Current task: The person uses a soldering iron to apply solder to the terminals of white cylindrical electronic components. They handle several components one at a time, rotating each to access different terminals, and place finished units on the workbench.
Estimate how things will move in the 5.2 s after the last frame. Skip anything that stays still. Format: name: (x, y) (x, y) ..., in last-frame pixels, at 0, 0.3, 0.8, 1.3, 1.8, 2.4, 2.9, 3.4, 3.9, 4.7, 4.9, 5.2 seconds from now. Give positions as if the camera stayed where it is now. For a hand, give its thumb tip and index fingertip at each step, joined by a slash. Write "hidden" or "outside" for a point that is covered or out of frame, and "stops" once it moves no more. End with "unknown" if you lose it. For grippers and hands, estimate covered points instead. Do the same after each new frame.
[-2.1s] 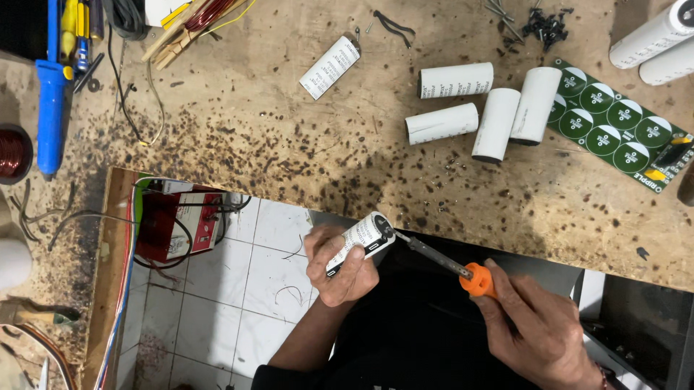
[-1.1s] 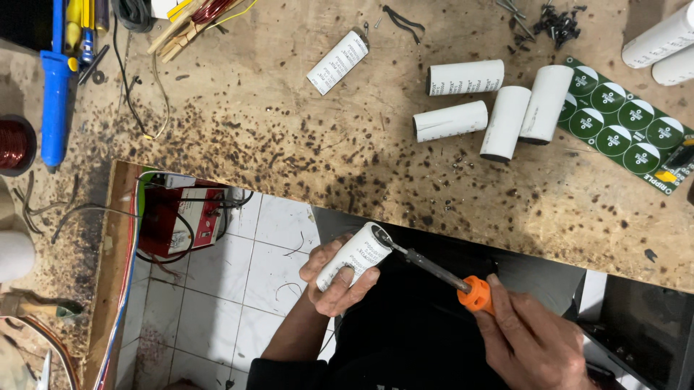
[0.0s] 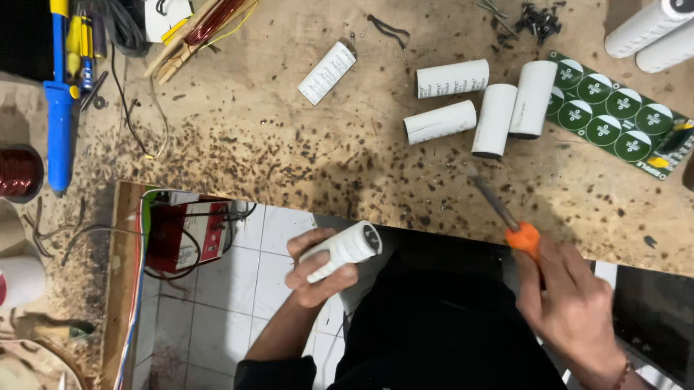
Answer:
orange-handled soldering iron: (522, 237) (530, 248) (483, 276) (474, 274) (478, 271) (527, 246) (544, 247) (544, 249) (540, 252) (499, 274) stops
white cylindrical capacitor: (342, 250) (330, 238) (361, 244) (365, 247) (366, 246) (363, 239) (355, 144) (373, 86) stops
white cylindrical capacitor: (326, 71) (326, 71) (326, 71) (326, 71) (326, 71) (326, 71) (326, 71) (326, 71) (327, 80) (387, 228) (379, 239) (382, 229)
left hand: (359, 261)/(343, 267) (339, 235)/(323, 252) (374, 254)/(340, 236) (378, 259)/(344, 242) (382, 256)/(351, 242) (373, 256)/(350, 228) (362, 155)/(344, 129) (347, 82)/(326, 45) (323, 105)/(316, 52) (385, 230)/(376, 211) (385, 223)/(366, 207) (409, 230)/(382, 198)
right hand: (521, 259)/(529, 249) (533, 260)/(535, 272) (488, 290)/(498, 262) (483, 285)/(488, 258) (485, 272)/(495, 257) (525, 257)/(543, 247) (537, 259)/(557, 250) (541, 262)/(559, 253) (537, 263)/(554, 253) (498, 286)/(515, 263) stops

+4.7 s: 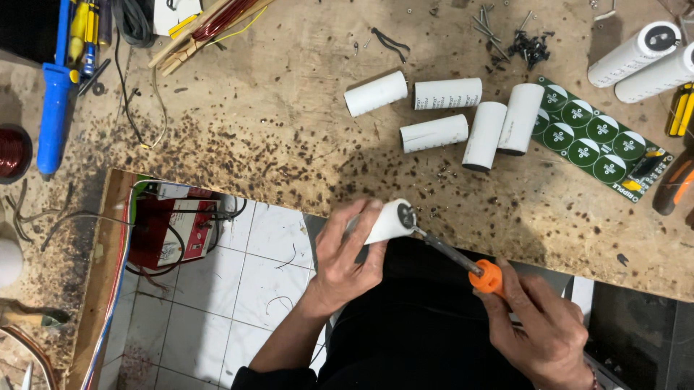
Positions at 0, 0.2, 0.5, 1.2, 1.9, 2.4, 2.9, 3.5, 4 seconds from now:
white cylindrical capacitor: (383, 223) (374, 234) (378, 224) (376, 228) (374, 229) (377, 240) stops
left hand: (380, 226)/(373, 206) (380, 220)/(364, 203) (403, 228)/(379, 196) (395, 227)/(366, 205) (381, 226)/(360, 205) (378, 253)/(394, 230) (386, 252)/(390, 216) (391, 248)/(387, 210) (392, 250)/(378, 222)

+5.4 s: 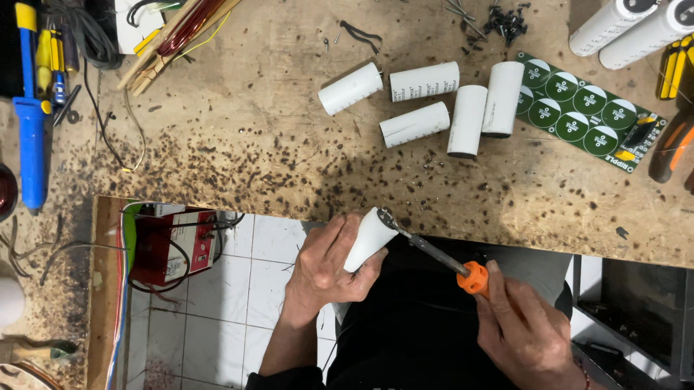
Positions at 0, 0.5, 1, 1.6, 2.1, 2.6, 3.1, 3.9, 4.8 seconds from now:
orange-handled soldering iron: (473, 277) (475, 269) (469, 267) (477, 254) (466, 280) (466, 277) (488, 250) (466, 276) (516, 251)
white cylindrical capacitor: (370, 238) (378, 235) (375, 234) (375, 236) (362, 236) (364, 237) (363, 238) (359, 245) (358, 249)
left hand: (380, 246)/(357, 220) (385, 242)/(385, 246) (388, 243)/(367, 214) (385, 251)/(379, 215) (377, 241)/(359, 214) (373, 235)/(357, 215) (374, 238)/(354, 216) (369, 260)/(363, 221) (363, 266)/(368, 225)
right hand: (478, 280)/(493, 263) (481, 274)/(492, 256) (474, 283)/(486, 254) (478, 277)/(487, 252) (472, 291)/(480, 268) (472, 288)/(480, 267) (489, 266)/(501, 253) (473, 286)/(480, 262) (514, 261)/(517, 254)

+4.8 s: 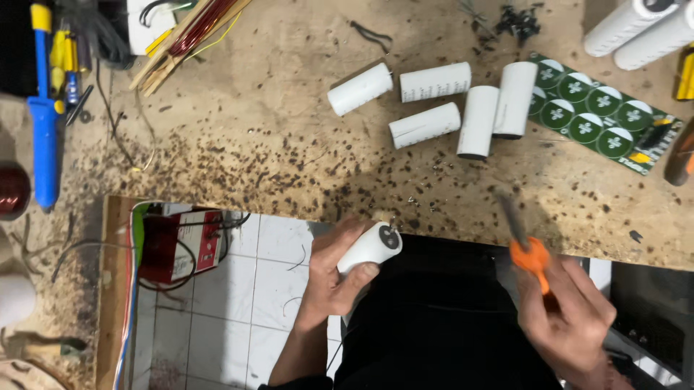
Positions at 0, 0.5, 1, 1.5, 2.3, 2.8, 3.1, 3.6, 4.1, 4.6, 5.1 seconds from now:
orange-handled soldering iron: (529, 255) (489, 272) (480, 277) (477, 278) (474, 280) (471, 279) (472, 273) (471, 270) (472, 268) (485, 255) (492, 274)
white cylindrical capacitor: (370, 248) (371, 247) (363, 254) (364, 256) (364, 257) (362, 255) (362, 257) (365, 254) (366, 248) (385, 255) (381, 239)
left hand: (375, 266)/(380, 225) (356, 252)/(379, 219) (362, 261)/(382, 229) (355, 255)/(387, 253) (365, 260)/(387, 248) (363, 269)/(382, 246) (362, 265)/(385, 251) (367, 258)/(380, 260) (372, 255)/(375, 258) (376, 267)/(387, 230) (392, 262)/(381, 219)
right hand: (528, 264)/(531, 258) (493, 286)/(503, 261) (485, 287)/(494, 262) (485, 282)/(492, 262) (481, 288)/(488, 263) (480, 291)/(481, 261) (483, 279)/(482, 254) (475, 276)/(482, 254) (475, 275)/(482, 254) (484, 267)/(498, 250) (496, 287)/(506, 262)

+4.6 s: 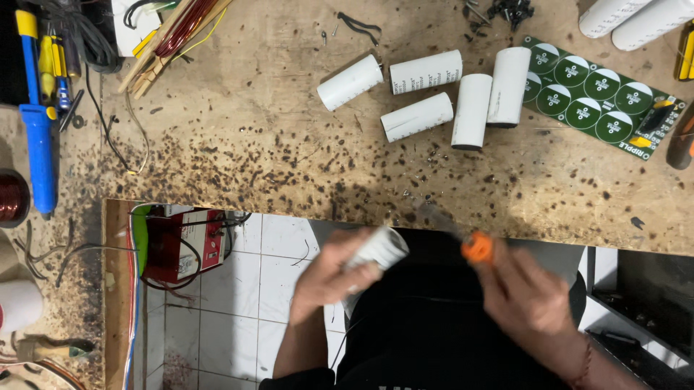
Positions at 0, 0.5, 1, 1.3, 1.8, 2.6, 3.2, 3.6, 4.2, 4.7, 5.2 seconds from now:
orange-handled soldering iron: (477, 248) (484, 267) (482, 274) (480, 275) (499, 264) (479, 272) (476, 263) (469, 261) (474, 258) (470, 254) (491, 246)
white cylindrical capacitor: (376, 253) (369, 238) (370, 242) (372, 243) (375, 243) (368, 240) (367, 240) (367, 244) (362, 247) (362, 240) (363, 240)
left hand: (367, 266)/(378, 227) (381, 261)/(369, 218) (387, 254)/(366, 219) (387, 248)/(364, 221) (389, 253)/(370, 222) (382, 245)/(360, 223) (380, 248)/(358, 224) (377, 258)/(357, 223) (360, 263)/(373, 225) (361, 245)/(374, 231) (358, 247)/(374, 223)
right hand: (477, 261)/(490, 243) (490, 281)/(497, 255) (484, 284)/(494, 259) (484, 282)/(496, 260) (503, 273)/(515, 255) (480, 284)/(494, 257) (484, 265)/(490, 252) (475, 269)/(481, 249) (484, 255)/(488, 245) (479, 252)/(486, 242) (496, 255)/(506, 244)

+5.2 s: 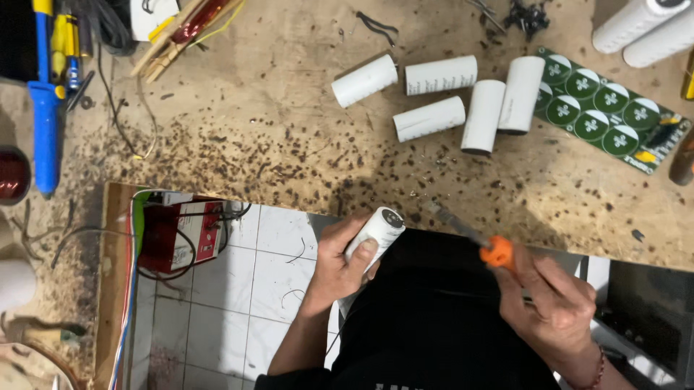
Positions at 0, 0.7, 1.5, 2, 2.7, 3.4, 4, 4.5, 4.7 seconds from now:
orange-handled soldering iron: (497, 251) (484, 268) (499, 241) (490, 239) (475, 269) (473, 266) (467, 255) (480, 264) (478, 267)
white cylindrical capacitor: (374, 237) (375, 246) (373, 249) (361, 232) (367, 247) stops
left hand: (370, 244)/(385, 222) (363, 246)/(386, 222) (358, 241)/(390, 244) (362, 260)/(376, 244) (360, 247)/(384, 241) (367, 258)/(377, 229) (360, 242)/(385, 251) (360, 246)/(380, 234) (366, 253)/(378, 240)
right hand: (501, 261)/(511, 250) (496, 272)/(498, 254) (501, 247)/(506, 237) (493, 260)/(503, 246) (482, 279)/(490, 256) (481, 272)/(484, 254) (474, 260)/(481, 249) (487, 272)/(493, 252) (489, 274)/(493, 252)

